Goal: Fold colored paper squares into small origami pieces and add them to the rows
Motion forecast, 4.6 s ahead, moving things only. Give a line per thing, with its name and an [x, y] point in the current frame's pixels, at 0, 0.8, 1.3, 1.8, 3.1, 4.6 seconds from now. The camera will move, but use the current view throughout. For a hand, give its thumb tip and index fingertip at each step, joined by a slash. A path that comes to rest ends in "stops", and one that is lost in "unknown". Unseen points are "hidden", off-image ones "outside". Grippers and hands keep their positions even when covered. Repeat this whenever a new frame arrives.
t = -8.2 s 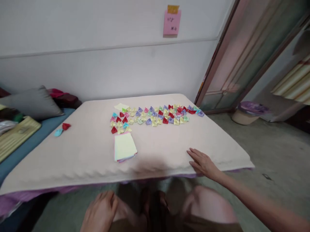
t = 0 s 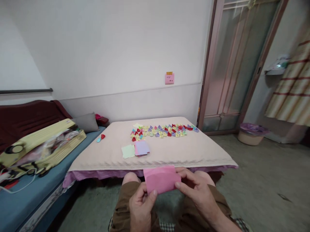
pink paper square: [160, 179] [169, 197] [176, 216] [169, 199] [168, 186] [166, 186]
left hand: [156, 189]/[157, 191] [158, 194]/[147, 184] [164, 223]/[177, 209] [162, 207]/[164, 188] [159, 188]/[148, 174] [164, 201]/[165, 190]
right hand: [176, 182]/[176, 185] [180, 187]/[185, 180] [180, 192]/[181, 182] [174, 199]/[176, 177] [171, 200]/[171, 181] [175, 199]/[175, 203]

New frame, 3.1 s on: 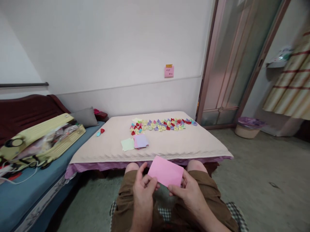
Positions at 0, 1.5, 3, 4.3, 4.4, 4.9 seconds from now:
left hand: [157, 174]/[147, 163] [161, 185]/[162, 177] [161, 186]/[164, 184] [154, 175]/[155, 177] [154, 175]/[154, 176] [158, 187]/[160, 182]
right hand: [168, 185]/[168, 169] [172, 183]/[172, 187] [172, 176]/[177, 169] [165, 189]/[164, 182] [164, 190]/[163, 182] [175, 187]/[169, 165]

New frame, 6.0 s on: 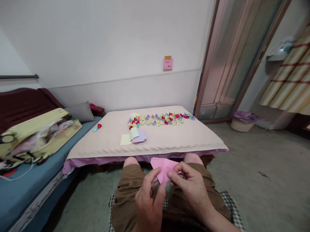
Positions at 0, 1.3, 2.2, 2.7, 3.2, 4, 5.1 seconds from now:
pink paper square: [164, 168] [162, 170] [161, 172] [159, 175] [159, 175] [164, 177] [163, 176]
left hand: [161, 182]/[159, 170] [167, 181]/[163, 170] [164, 177]/[165, 175] [163, 179]/[163, 174] [163, 179]/[163, 176] [151, 178]/[153, 171] [154, 179]/[154, 174]
right hand: [168, 172]/[175, 178] [172, 172]/[170, 165] [172, 172]/[174, 167] [171, 174]/[172, 174] [165, 177]/[167, 174] [173, 180]/[170, 177] [171, 175]/[169, 170]

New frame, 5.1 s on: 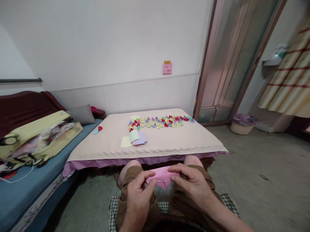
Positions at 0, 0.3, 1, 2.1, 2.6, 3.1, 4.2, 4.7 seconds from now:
pink paper square: [163, 177] [163, 176] [169, 181] [165, 181] [164, 182] [170, 181] [164, 187] [162, 185]
left hand: [154, 180]/[154, 175] [155, 180]/[154, 175] [158, 181]/[157, 187] [156, 175]/[156, 183] [152, 172]/[151, 180] [156, 173]/[161, 177] [156, 179]/[159, 179] [156, 177]/[158, 180]
right hand: [171, 176]/[168, 171] [173, 175]/[170, 171] [176, 174]/[179, 178] [172, 172]/[174, 179] unknown

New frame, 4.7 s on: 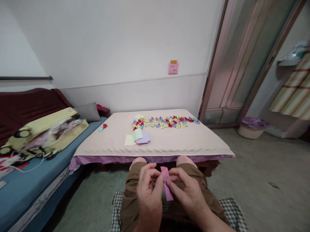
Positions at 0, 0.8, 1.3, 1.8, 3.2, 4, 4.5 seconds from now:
pink paper square: [166, 184] [165, 185] [167, 190] [176, 197] [173, 199] [176, 202] [176, 202]
left hand: [160, 175]/[163, 179] [163, 174]/[166, 177] [165, 176]/[160, 168] [163, 176]/[164, 174] [167, 181]/[164, 184] [169, 185]/[163, 180] [165, 176]/[166, 189]
right hand: [167, 180]/[166, 176] [167, 182]/[165, 178] [167, 185]/[165, 177] [176, 189]/[171, 177] [173, 194]/[167, 177] [175, 195]/[168, 176] [175, 195]/[168, 176]

